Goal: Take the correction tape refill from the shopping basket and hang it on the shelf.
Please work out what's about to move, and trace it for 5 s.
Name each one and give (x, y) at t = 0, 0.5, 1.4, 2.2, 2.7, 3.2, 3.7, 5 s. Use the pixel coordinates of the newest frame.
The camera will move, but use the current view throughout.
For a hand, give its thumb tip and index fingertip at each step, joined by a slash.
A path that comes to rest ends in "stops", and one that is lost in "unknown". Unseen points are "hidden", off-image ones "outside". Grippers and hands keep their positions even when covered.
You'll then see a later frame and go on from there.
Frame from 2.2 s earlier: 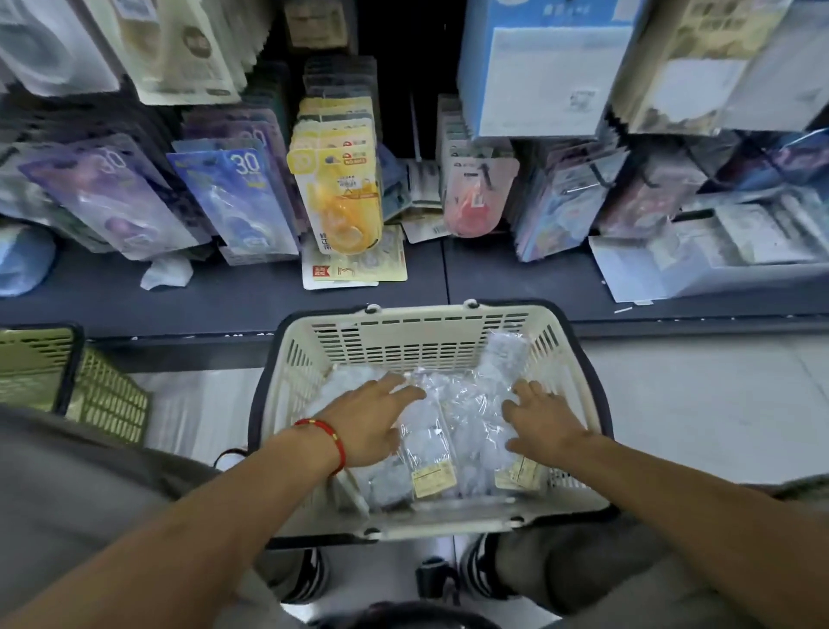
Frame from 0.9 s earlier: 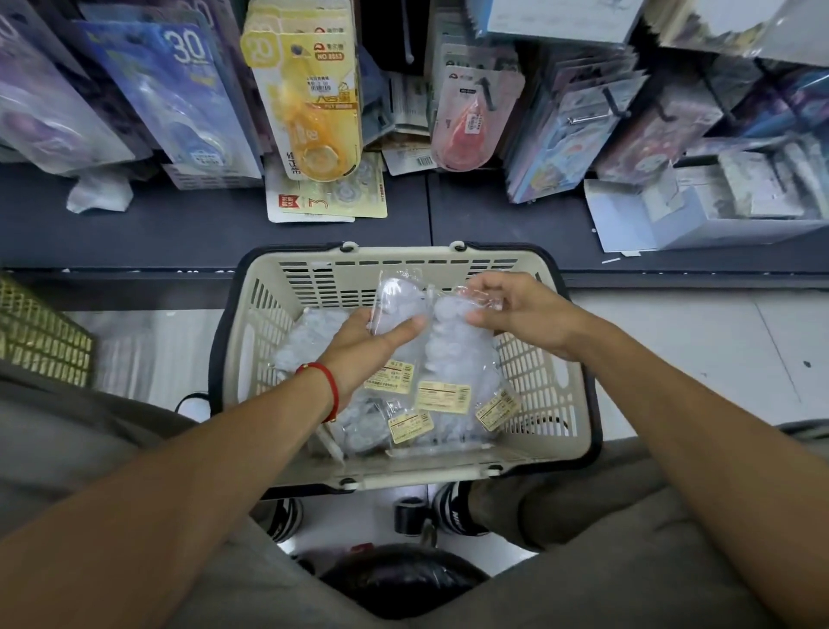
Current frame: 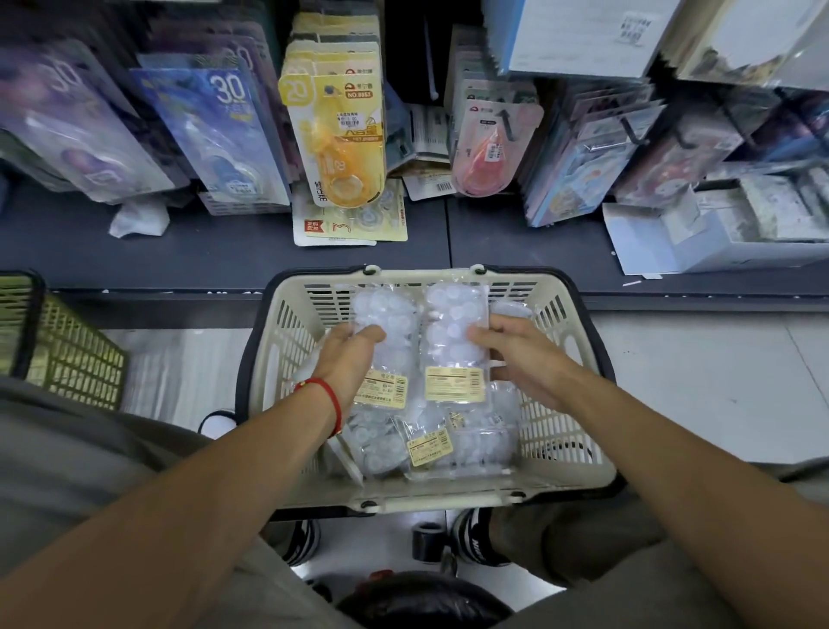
bunch of clear correction tape refill packs: (383, 345) (354, 333) outside outside outside outside outside outside
clear correction tape refill pack: (422, 428) (418, 410) outside outside outside hidden hidden hidden
clear correction tape refill pack: (456, 341) hidden hidden hidden outside outside outside outside
left hand: (383, 321)/(366, 319) (369, 335)/(338, 321) outside outside outside outside outside outside
right hand: (466, 331)/(455, 335) (423, 421)/(440, 391) outside/(364, 48) outside outside outside outside outside

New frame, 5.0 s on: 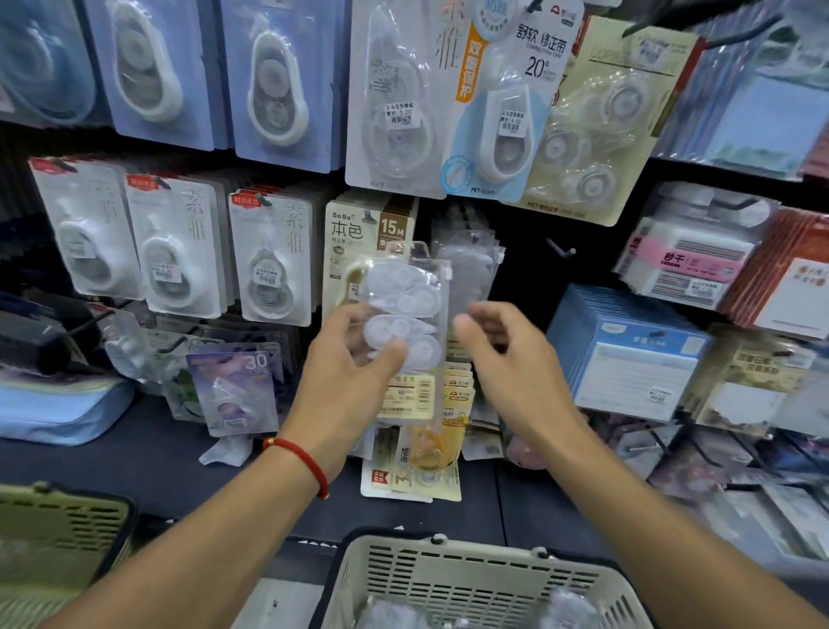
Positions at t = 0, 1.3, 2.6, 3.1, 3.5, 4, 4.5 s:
bunch of clear correction tape refill packs: (403, 335) (461, 269) (478, 338) stops
bunch of clear correction tape refill packs: hidden hidden (448, 586) (428, 602) (406, 555) (309, 551) (352, 582)
clear correction tape refill pack: hidden hidden hidden hidden hidden outside (454, 576)
left hand: (403, 345)/(390, 316) (361, 374)/(386, 295) (419, 619)/(382, 550) (409, 619)/(396, 570) (378, 526)/(346, 508) (325, 565)/(298, 543) (349, 564)/(348, 558)
right hand: (460, 317)/(465, 308) (455, 334)/(444, 277) (481, 550)/(470, 552) (465, 571)/(464, 533) (439, 578)/(429, 578) outside (479, 593)/(459, 581)

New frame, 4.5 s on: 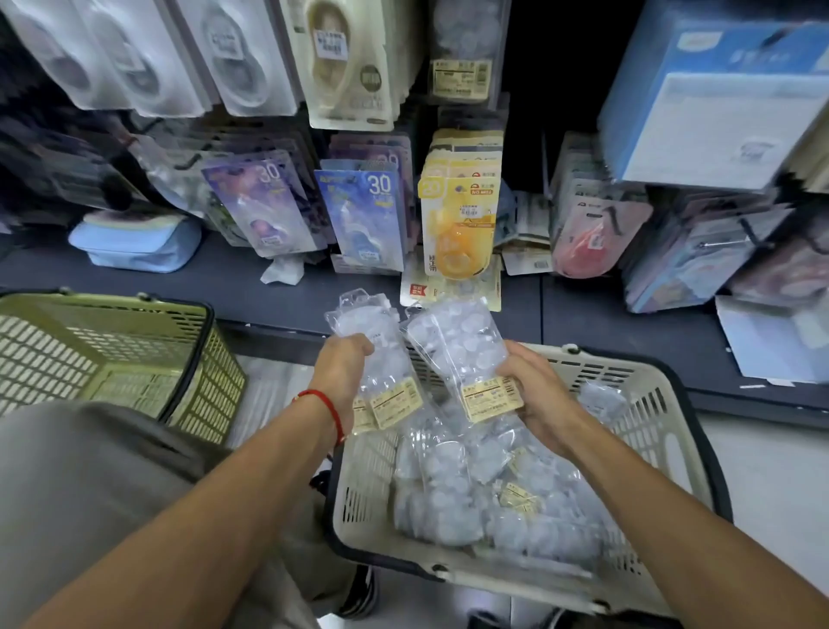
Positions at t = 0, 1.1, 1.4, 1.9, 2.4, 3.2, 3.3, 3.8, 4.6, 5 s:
bunch of clear correction tape refill packs: (376, 361) (339, 99) (326, 99) (326, 105) (343, 88) (326, 106) (337, 115) (362, 113) (371, 97) (456, 92)
clear correction tape refill pack: (464, 357) (471, 17) (452, 24) (453, 40) outside hidden hidden hidden hidden hidden
clear correction tape refill pack: hidden hidden hidden hidden (392, 115) (463, 44) (456, 3) (456, 3) hidden hidden
clear correction tape refill pack: hidden hidden hidden hidden hidden hidden hidden (445, 75) (457, 8) outside
left hand: (371, 347)/(372, 344) outside/(289, 13) outside outside/(273, 1) (372, 12)/(365, 31) outside/(287, 18) outside/(306, 30) (351, 32)/(342, 48) (349, 55)/(315, 5) (417, 71)/outside
right hand: (492, 373)/(478, 366) outside outside/(475, 4) (476, 1)/(485, 24) (409, 79)/(416, 82) (484, 21)/outside (467, 43)/outside (462, 34)/(471, 70) (479, 24)/outside (468, 29)/(465, 39)

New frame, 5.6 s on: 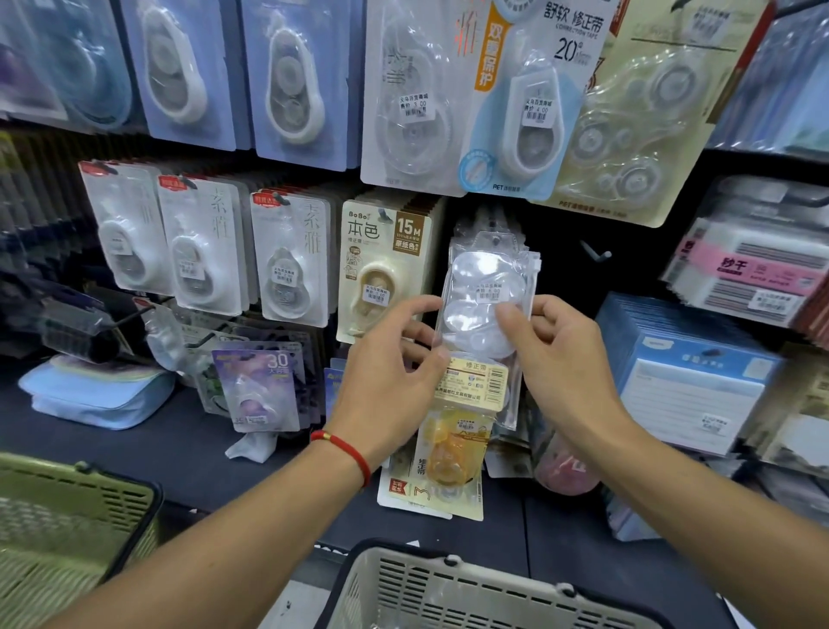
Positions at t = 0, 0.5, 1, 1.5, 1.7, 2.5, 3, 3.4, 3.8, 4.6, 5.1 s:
bunch of clear correction tape refill packs: (482, 324) (491, 323) (494, 323) (490, 324) (479, 296) stops
left hand: (444, 348)/(446, 301) (445, 346)/(449, 297) (452, 345)/(455, 295) (441, 359)/(453, 307) (419, 363)/(441, 318) (394, 598)/(410, 561) outside outside outside outside outside
right hand: (505, 300)/(495, 311) (509, 286)/(505, 324) (512, 283)/(504, 315) (511, 294)/(506, 327) (517, 321)/(537, 282) (481, 542)/(465, 531) outside outside outside outside outside

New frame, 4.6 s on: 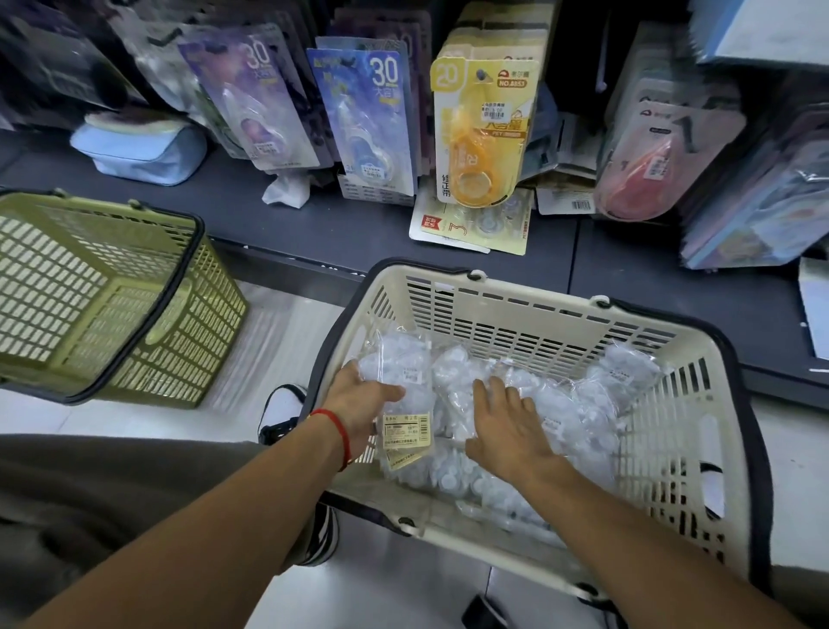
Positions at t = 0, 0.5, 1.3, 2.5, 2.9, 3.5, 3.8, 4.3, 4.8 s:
bunch of clear correction tape refill packs: (403, 396) (431, 396) (434, 390) outside outside outside outside outside outside
clear correction tape refill pack: hidden hidden (556, 433) outside outside outside outside hidden hidden
left hand: (403, 392)/(389, 371) (434, 376)/(430, 376) (443, 382)/(415, 359) outside outside outside outside outside outside
right hand: (466, 437)/(480, 383) (499, 393)/(493, 405) (557, 412)/(543, 401) outside outside outside outside outside outside

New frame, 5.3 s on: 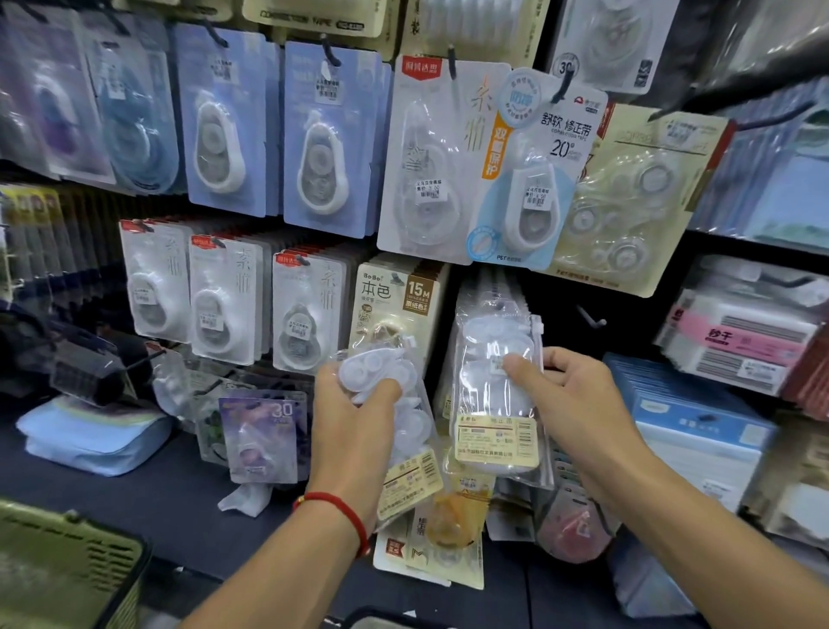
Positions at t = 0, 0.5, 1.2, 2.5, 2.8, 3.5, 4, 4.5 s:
bunch of clear correction tape refill packs: (389, 421) (417, 409) (502, 393) (477, 386) stops
clear correction tape refill pack: (496, 389) (489, 331) hidden hidden hidden hidden hidden hidden
left hand: (394, 376)/(371, 358) (414, 403)/(402, 370) (501, 398)/(479, 358) outside outside outside outside outside
right hand: (503, 349)/(501, 367) (481, 407)/(470, 356) (533, 371)/(535, 367) outside outside outside outside outside

